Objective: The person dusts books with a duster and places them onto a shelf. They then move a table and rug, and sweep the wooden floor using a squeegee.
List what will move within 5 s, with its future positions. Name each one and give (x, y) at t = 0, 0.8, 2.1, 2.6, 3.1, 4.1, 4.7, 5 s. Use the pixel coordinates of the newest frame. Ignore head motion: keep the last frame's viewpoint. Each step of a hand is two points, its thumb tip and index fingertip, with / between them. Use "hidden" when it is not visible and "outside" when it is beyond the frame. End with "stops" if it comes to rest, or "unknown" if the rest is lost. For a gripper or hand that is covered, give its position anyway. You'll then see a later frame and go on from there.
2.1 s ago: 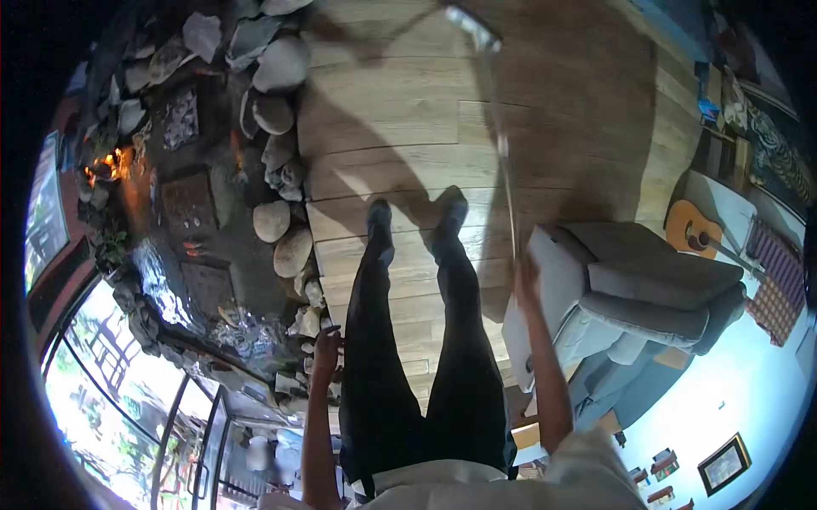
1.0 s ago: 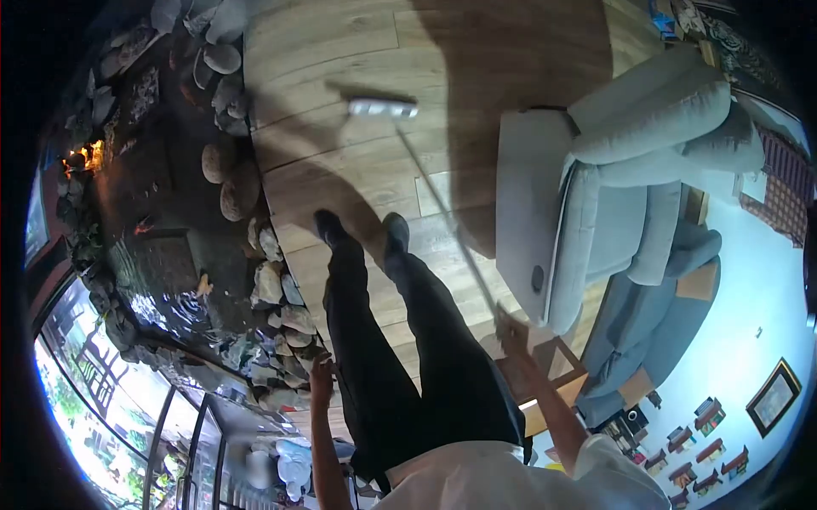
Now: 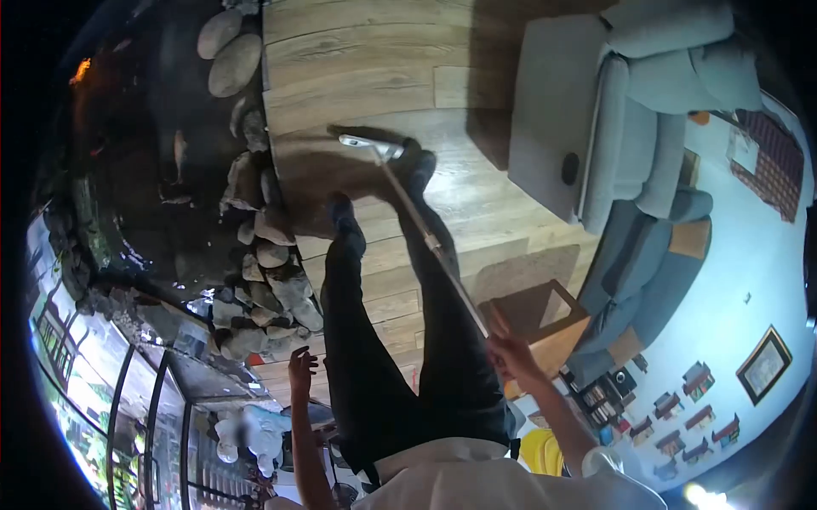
long-handled floor squeegee with white head: (430, 240) (460, 204) (416, 408) (374, 451) (496, 392) (453, 391) (488, 429) (574, 364)
left hand: (307, 352)/(308, 347) (346, 386)/(344, 381) (393, 448)/(393, 445) (393, 454)/(393, 451) (399, 433)/(396, 430) (422, 425)/(421, 422) (415, 424)/(412, 420) (452, 402)/(449, 398)
right hand: (492, 339)/(489, 338) (464, 270)/(468, 253) (437, 436)/(437, 427) (401, 451)/(403, 455) (504, 425)/(506, 417) (470, 426)/(469, 415) (512, 441)/(506, 435) (569, 399)/(567, 393)

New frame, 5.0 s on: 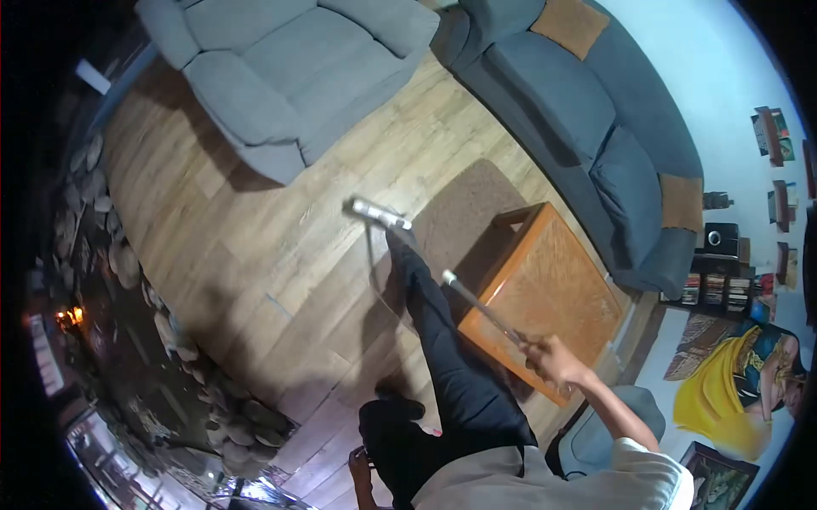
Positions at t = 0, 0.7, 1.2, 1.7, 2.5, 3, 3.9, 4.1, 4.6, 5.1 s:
long-handled floor squeegee with white head: (449, 278) (447, 57) (446, 78) (426, 237) (441, 198) (374, 399) (418, 477) (427, 457) outside outside
left hand: (361, 450)/(362, 446) (360, 329)/(361, 331) (356, 351)/(358, 355) (333, 409)/(336, 407) (400, 489)/(404, 488) (410, 509)/(412, 504) outside outside outside outside
right hand: (523, 350)/(518, 342) (471, 94)/(471, 93) (465, 108)/(464, 110) (467, 301)/(465, 289) (446, 249)/(446, 251) (427, 446)/(422, 433) (479, 494)/(473, 489) (480, 486)/(472, 477) outside outside

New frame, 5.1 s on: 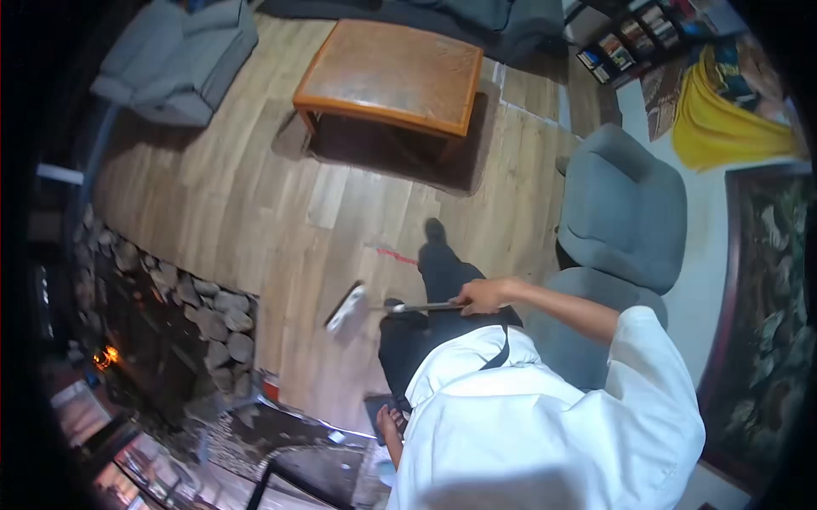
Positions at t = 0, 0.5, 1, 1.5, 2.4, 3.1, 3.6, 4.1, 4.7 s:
long-handled floor squeegee with white head: (398, 307) (560, 210) (597, 151) (538, 41) (521, 49) (588, 112) (581, 161) (545, 229) (425, 353)
left hand: (384, 404)/(392, 409) (404, 310)/(401, 312) (487, 185)/(481, 188) (501, 170)/(498, 177) (540, 170)/(542, 176) (563, 203)/(563, 208) (554, 294)/(554, 296) (560, 332)/(558, 331) (530, 380)/(528, 377)
right hand: (466, 313)/(454, 305) (593, 254)/(585, 247) (615, 185)/(609, 185) (573, 67)/(568, 64) (552, 69)/(548, 64) (625, 135)/(619, 134) (602, 189)/(598, 188) (591, 253)/(584, 249) (471, 360)/(464, 359)

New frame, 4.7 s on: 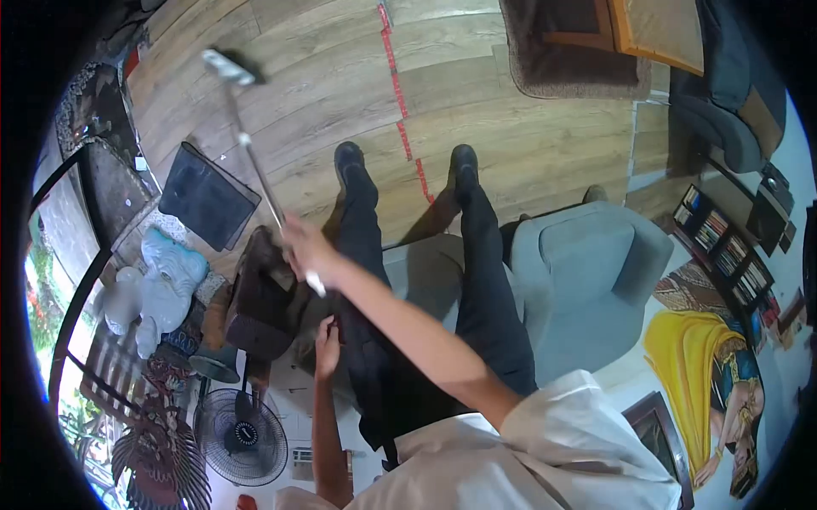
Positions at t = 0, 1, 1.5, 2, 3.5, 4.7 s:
long-handled floor squeegee with white head: (244, 139) (201, 178) (527, 220) (403, 244) (110, 238) (691, 303)
left hand: (333, 325)/(336, 317) (301, 330)/(304, 326) (263, 313)/(264, 306) (160, 279)/(166, 275) (153, 320)/(158, 315) (624, 165)/(606, 153)
right hand: (287, 225)/(282, 210) (241, 247)/(233, 236) (482, 299)/(494, 286) (339, 307)/(354, 300) (137, 276)/(140, 270) (665, 342)/(656, 329)

